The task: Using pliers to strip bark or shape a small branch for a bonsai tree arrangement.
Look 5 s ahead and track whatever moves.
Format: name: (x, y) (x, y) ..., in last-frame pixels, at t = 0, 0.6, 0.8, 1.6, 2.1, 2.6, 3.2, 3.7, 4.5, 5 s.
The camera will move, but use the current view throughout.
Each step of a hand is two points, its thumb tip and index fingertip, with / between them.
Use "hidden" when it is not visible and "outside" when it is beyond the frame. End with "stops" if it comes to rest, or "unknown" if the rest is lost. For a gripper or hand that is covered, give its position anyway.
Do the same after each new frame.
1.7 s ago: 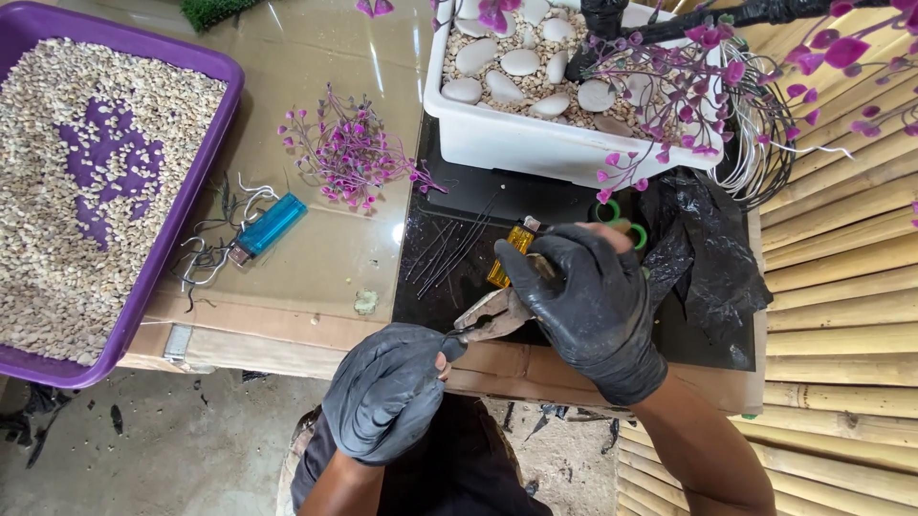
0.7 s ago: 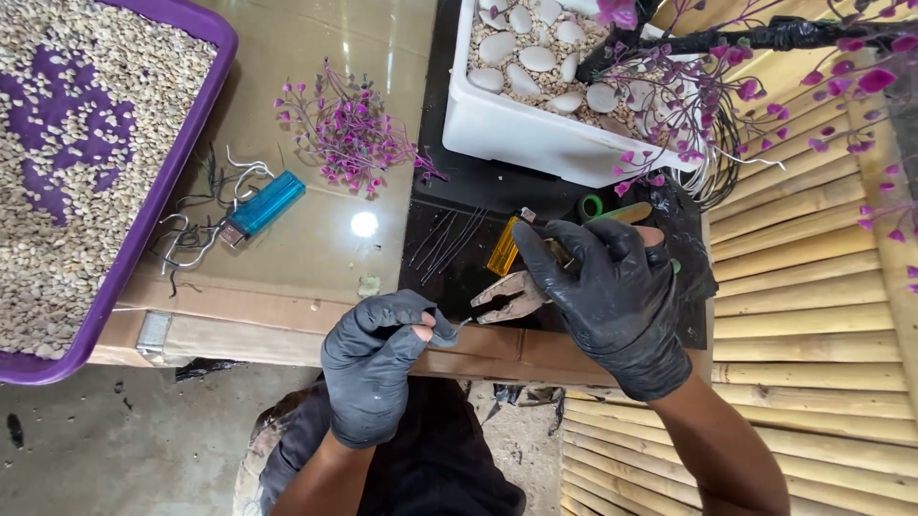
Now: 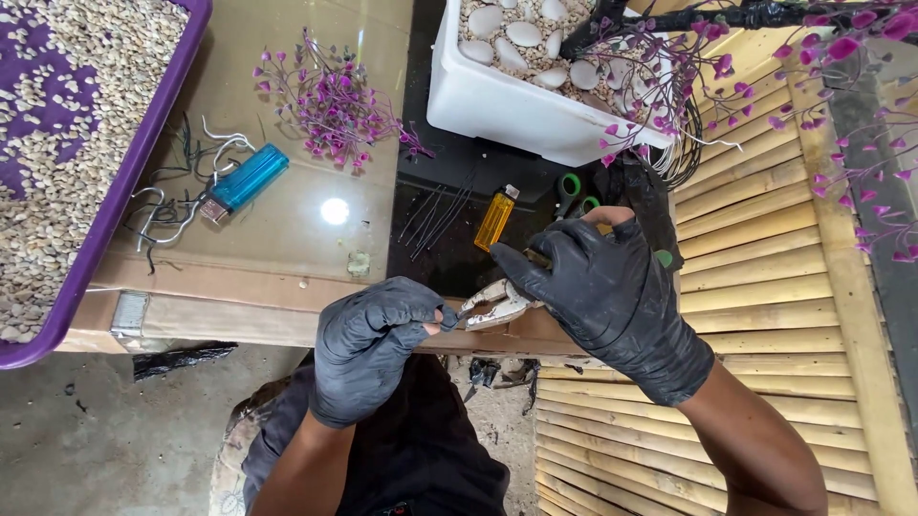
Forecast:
metal pliers with yellow and green handles: (514, 297) (509, 298) (509, 300) (501, 297) (496, 311) (489, 317) (481, 302) (477, 309) stops
short thin dark wire: (458, 315) (454, 315) (454, 316) (450, 301) (444, 309) (429, 317) (417, 311) (425, 307) (426, 306) (424, 300)
left hand: (435, 328)/(442, 320) (436, 326)/(442, 327) (439, 327)/(442, 328) (440, 307)/(444, 305) (444, 298)/(442, 301) (430, 297)/(428, 299) (415, 296)/(413, 304) (428, 295)/(420, 299) (436, 291)/(420, 290) (433, 289)/(416, 293)
right hand: (556, 242)/(497, 242) (566, 246)/(504, 252) (564, 252)/(511, 253) (549, 265)/(510, 256) (496, 321)/(505, 291) (494, 318)/(473, 281) (487, 303)/(484, 259) (476, 319)/(469, 270) (458, 311)/(470, 257) (477, 328)/(475, 285)

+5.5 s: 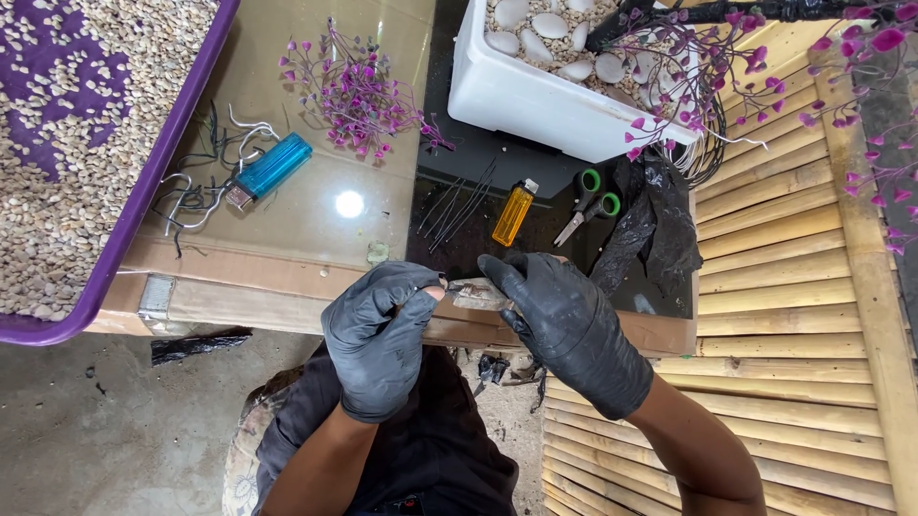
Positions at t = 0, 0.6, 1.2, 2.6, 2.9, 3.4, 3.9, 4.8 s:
metal pliers with yellow and green handles: (496, 297) (499, 300) (503, 301) (532, 310) (522, 316) (517, 315) (506, 301) (515, 299)
short thin dark wire: (446, 290) (449, 289) (451, 285) (466, 314) (463, 316) (459, 316) (446, 300) (458, 305)
left hand: (453, 281)/(441, 283) (444, 269)/(441, 265) (456, 279)/(455, 271) (448, 308)/(455, 304) (457, 312)/(460, 311) (445, 316)/(452, 308) (443, 300)/(441, 296) (443, 306)/(448, 301)
right hand: (482, 293)/(498, 258) (490, 313)/(502, 266) (495, 310)/(498, 274) (530, 313)/(522, 273) (526, 312)/(514, 275) (532, 297)/(514, 266) (516, 281)/(493, 255) (555, 262)/(522, 245)

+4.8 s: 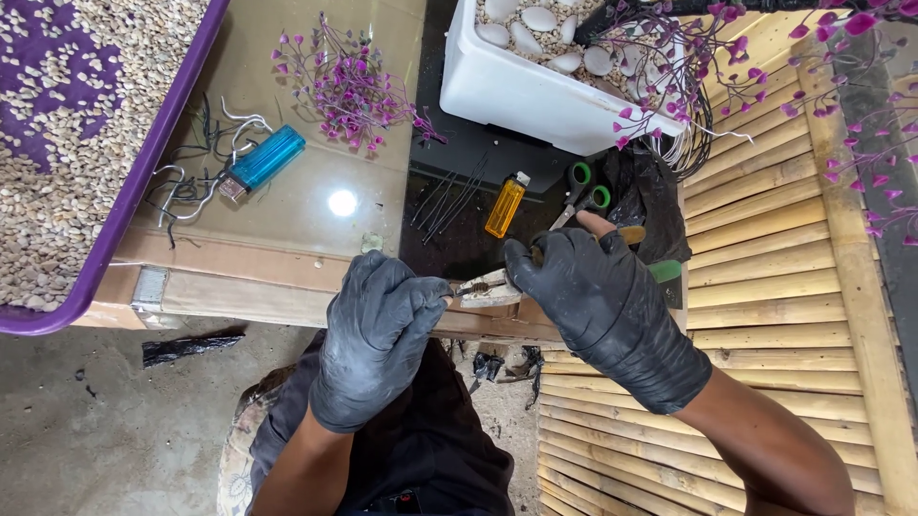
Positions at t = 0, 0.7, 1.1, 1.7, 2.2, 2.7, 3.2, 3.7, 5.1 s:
metal pliers with yellow and green handles: (508, 287) (499, 279) (507, 279) (503, 282) (495, 279) (499, 275) (494, 278) (498, 287) (529, 256)
short thin dark wire: (452, 292) (443, 284) (447, 281) (445, 289) (436, 281) (436, 279) (428, 278) (426, 292) hidden
left hand: (436, 294)/(442, 288) (428, 288)/(429, 291) (426, 283)/(436, 274) (429, 286)/(436, 287) (434, 279)/(420, 277) (432, 277)/(425, 280) (424, 278)/(417, 282) (418, 283)/(411, 297) (431, 228)/(417, 217)
right hand: (547, 250)/(514, 234) (568, 253)/(520, 239) (559, 263)/(528, 251) (562, 250)/(514, 229) (556, 260)/(513, 241) (565, 257)/(519, 237) (560, 259)/(517, 240) (561, 260)/(517, 244) (534, 231)/(564, 248)

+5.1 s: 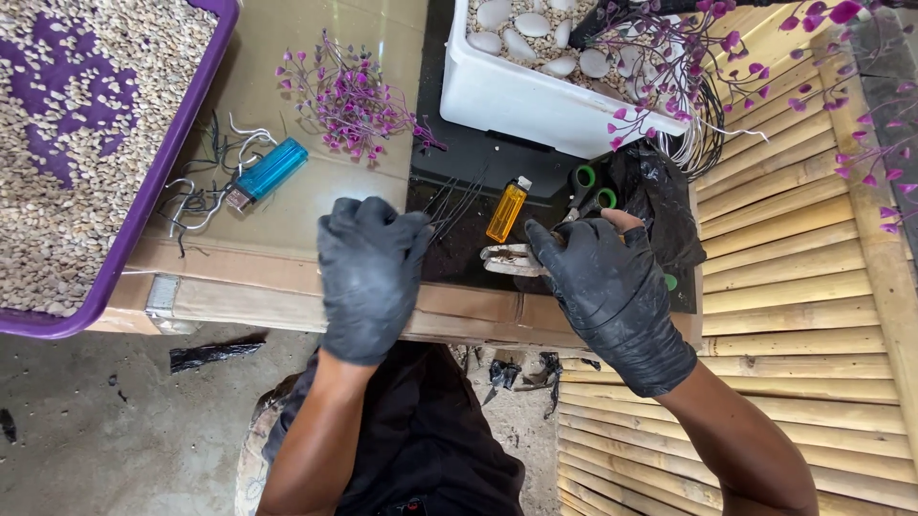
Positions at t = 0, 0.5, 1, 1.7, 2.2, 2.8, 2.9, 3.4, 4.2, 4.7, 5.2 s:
metal pliers with yellow and green handles: (529, 261) (536, 265) (520, 271) (508, 264) (523, 272) (507, 289) (507, 289) (480, 263) (481, 254) (482, 258) (484, 268)
longer bent dark wire: hidden hidden hidden hidden (393, 261) (474, 257) (477, 256) (451, 243) (443, 239) (446, 245) (449, 249)
left hand: (430, 233)/(417, 223) (259, 197)/(252, 170) (222, 148)/(214, 148) (199, 115)/(182, 90) (399, 249)/(397, 244) (457, 273)/(462, 269) (458, 272)/(463, 266) (427, 265)/(432, 266) (434, 263)/(446, 273) (452, 256)/(457, 270) (454, 269)/(460, 292)
right hand: (533, 235)/(566, 252) (578, 256)/(541, 227) (580, 252)/(524, 229) (564, 241)/(509, 219) (505, 272)/(490, 245) (481, 301)/(475, 259) (482, 299)/(475, 260) (490, 269)/(492, 239) (484, 265)/(494, 235) (477, 270)/(476, 237) (484, 279)/(483, 250)

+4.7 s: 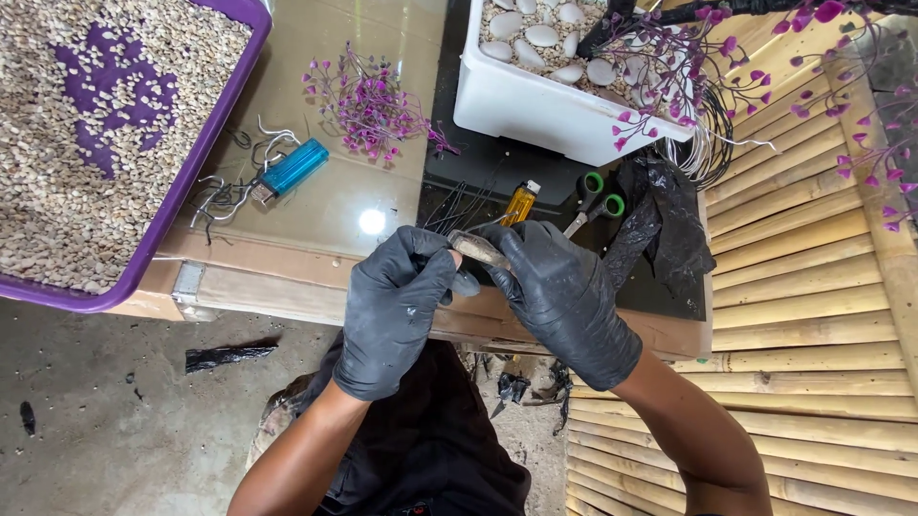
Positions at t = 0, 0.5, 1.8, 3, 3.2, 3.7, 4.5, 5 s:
metal pliers with yellow and green handles: (491, 254) (492, 264) (501, 269) (513, 275) (513, 274) (515, 271) (530, 273) (526, 268)
longer bent dark wire: (456, 239) (458, 243) (461, 260) (470, 267) (472, 271) (481, 272) (490, 270) (489, 271)
left hand: (461, 248)/(466, 262) (463, 261)/(468, 282) (460, 281)/(467, 300) (467, 310)/(469, 339) (470, 312)/(469, 343) (477, 308)/(474, 335) (476, 315)/(471, 339) (478, 311)/(474, 331)
right hand: (485, 265)/(485, 233) (492, 275)/(492, 247) (509, 305)/(505, 261) (511, 284)/(500, 239) (512, 278)/(503, 239) (518, 276)/(515, 234) (529, 279)/(526, 241) (525, 277)/(528, 240)

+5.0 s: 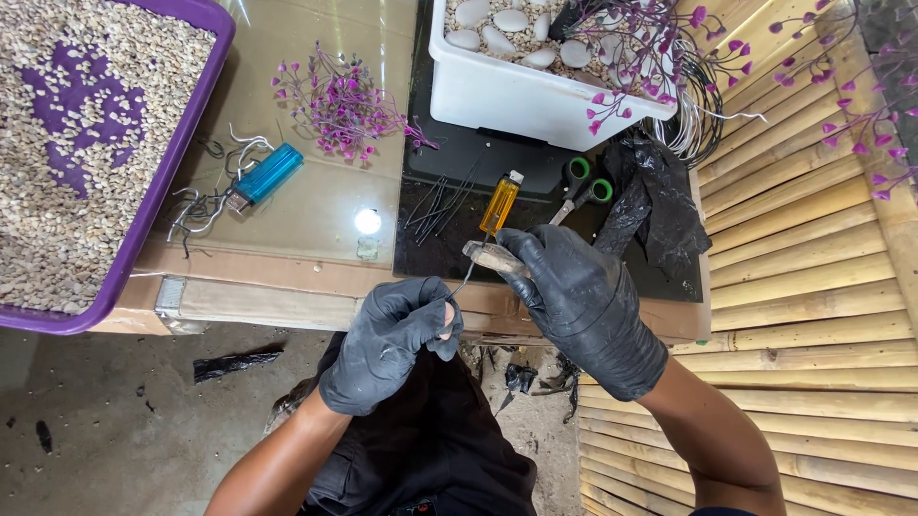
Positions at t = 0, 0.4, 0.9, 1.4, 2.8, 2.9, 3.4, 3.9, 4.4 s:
metal pliers with yellow and green handles: (506, 262) (501, 254) (516, 253) (509, 249) (526, 264) (545, 265) (543, 261) (542, 259) (530, 224)
longer bent dark wire: (469, 268) (464, 268) (468, 270) (461, 274) (485, 322) (477, 271) (500, 259) (500, 253) (489, 237)
left hand: (460, 309)/(458, 329) (464, 307)/(463, 330) (460, 310)/(454, 338) (451, 320)/(442, 343) (473, 278)/(492, 277) (459, 250)/(475, 244) (480, 267)/(484, 257) (486, 266)/(494, 248) (491, 258)/(491, 246)
right hand: (506, 272)/(506, 234) (506, 254)/(518, 231) (509, 262)/(514, 238) (514, 259)/(527, 220) (530, 271)/(522, 238) (551, 264)/(536, 232) (566, 243)/(563, 223) (555, 261)/(552, 229) (530, 220)/(554, 213)

